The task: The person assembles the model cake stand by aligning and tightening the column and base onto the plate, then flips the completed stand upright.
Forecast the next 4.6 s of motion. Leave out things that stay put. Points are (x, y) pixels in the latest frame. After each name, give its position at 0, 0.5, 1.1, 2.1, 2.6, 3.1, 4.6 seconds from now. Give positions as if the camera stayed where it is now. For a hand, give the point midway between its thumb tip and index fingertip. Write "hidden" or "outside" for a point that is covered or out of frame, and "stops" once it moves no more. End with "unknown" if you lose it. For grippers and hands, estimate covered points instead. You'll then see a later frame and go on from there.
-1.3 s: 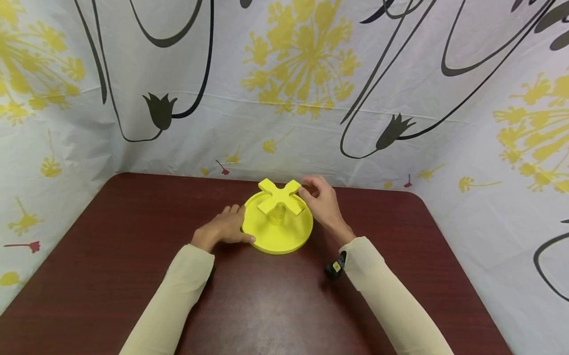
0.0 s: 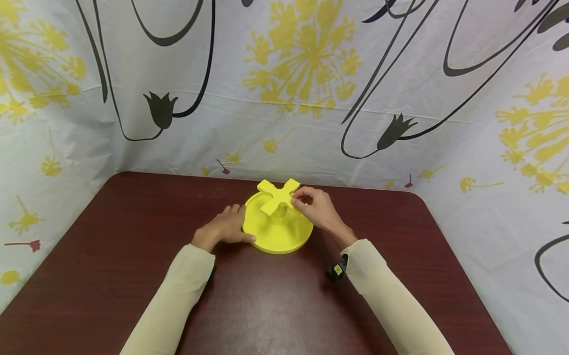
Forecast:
yellow round plate: (278, 226) (278, 226) (278, 226) (278, 226) (278, 226) (278, 226) (279, 208)
yellow cross-shaped base with column: (280, 196) (280, 196) (280, 196) (280, 196) (280, 196) (280, 196) (282, 169)
right hand: (297, 201) (293, 204) (299, 193) (291, 201) (291, 202) (302, 200) (314, 210)

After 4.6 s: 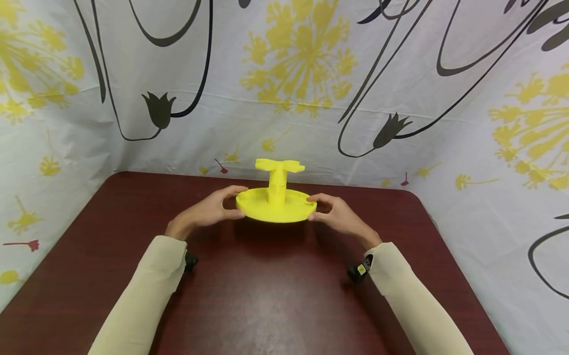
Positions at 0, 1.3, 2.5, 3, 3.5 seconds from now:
yellow round plate: (276, 206) (285, 181) (282, 197) stops
left hand: (252, 201) (254, 178) (253, 194) stops
right hand: (311, 208) (324, 185) (323, 189) stops

